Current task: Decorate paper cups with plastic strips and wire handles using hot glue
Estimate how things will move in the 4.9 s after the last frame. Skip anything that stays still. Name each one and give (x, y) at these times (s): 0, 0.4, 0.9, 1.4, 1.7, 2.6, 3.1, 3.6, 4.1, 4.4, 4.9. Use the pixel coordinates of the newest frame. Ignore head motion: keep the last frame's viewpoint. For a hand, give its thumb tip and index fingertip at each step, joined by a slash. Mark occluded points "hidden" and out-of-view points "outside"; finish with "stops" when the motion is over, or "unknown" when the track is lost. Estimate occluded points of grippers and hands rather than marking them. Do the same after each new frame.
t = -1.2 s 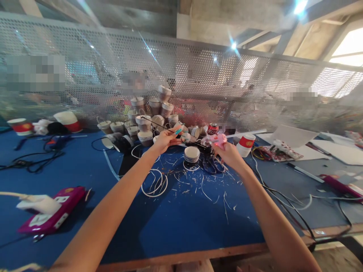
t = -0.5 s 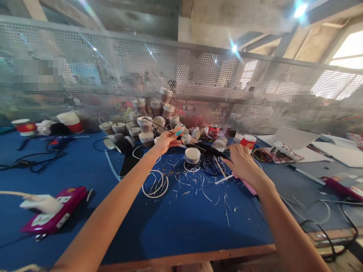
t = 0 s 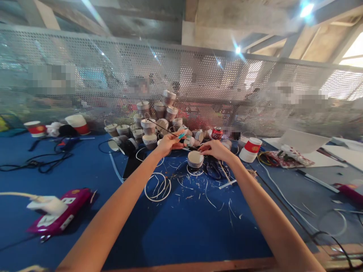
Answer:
right hand: (201, 153)/(198, 151) (201, 150)/(199, 151) (204, 149)/(204, 150) (202, 148)/(203, 149) (204, 148)/(206, 149) (204, 147)/(203, 149) (204, 147)/(206, 147) (204, 147)/(206, 147) (207, 148)/(206, 148) (206, 147)/(208, 148) (206, 147)/(205, 149)

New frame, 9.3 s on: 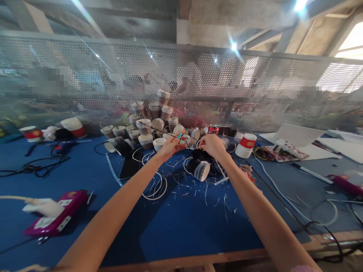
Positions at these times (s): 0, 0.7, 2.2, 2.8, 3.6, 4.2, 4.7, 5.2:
thin black wire: (161, 131) (161, 133) (161, 132) (160, 131) (161, 132) (161, 132) (161, 133) (165, 138)

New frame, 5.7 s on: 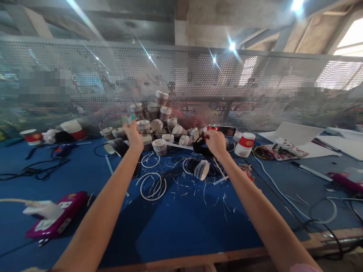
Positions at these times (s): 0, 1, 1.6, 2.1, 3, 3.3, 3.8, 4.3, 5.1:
blue-handled scissors: (212, 168) (212, 168) (212, 168) (211, 169) (203, 155) (200, 151) (190, 147) (183, 142) (186, 141)
thin teal tool: (133, 118) (176, 142) (177, 139) (171, 133) (163, 130) (165, 130) (164, 129) (166, 129) (168, 132)
wooden stick: hidden hidden hidden hidden (197, 187) (189, 176) (181, 175) (172, 174) (172, 174)
left hand: (134, 119)/(142, 118) (175, 143)/(177, 147) (175, 142)/(176, 146) (172, 137)/(174, 140) (162, 132)/(166, 137) (165, 133)/(169, 138) (163, 132)/(166, 137) (165, 132)/(168, 138) (167, 133)/(167, 139)
right hand: (207, 138)/(203, 138) (231, 151)/(233, 150) (221, 169)/(224, 164) (209, 170)/(209, 165) (207, 156)/(200, 159) (203, 151)/(195, 150) (198, 130)/(182, 147) (193, 125)/(178, 141) (194, 128)/(186, 146)

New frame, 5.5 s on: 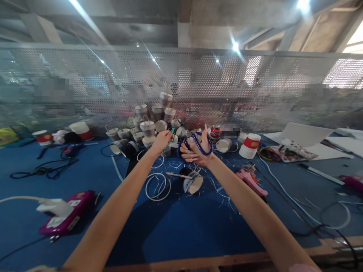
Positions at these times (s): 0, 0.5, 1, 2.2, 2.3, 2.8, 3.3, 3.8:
right hand: (202, 128)/(190, 146) (199, 129)/(191, 146) (203, 130)/(191, 147) (190, 143)/(197, 138) (191, 141)/(199, 137) (192, 137)/(202, 134) stops

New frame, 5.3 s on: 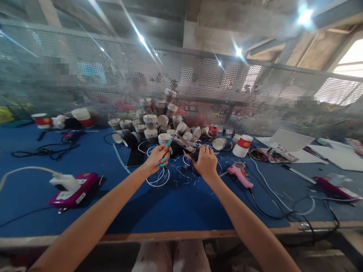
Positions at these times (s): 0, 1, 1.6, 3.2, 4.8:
blue-handled scissors: (188, 149) (190, 151) (192, 151) (197, 157) hidden
thin teal tool: (167, 149) (171, 155) (170, 151) (172, 134) (179, 141)
left hand: (173, 145)/(171, 151) (178, 149)/(177, 155) (174, 147)/(173, 153) (170, 135)/(168, 143) (177, 141)/(177, 146)
right hand: (188, 155)/(200, 151) (188, 156)/(200, 149) (190, 154)/(202, 148) (194, 150)/(192, 163) unknown

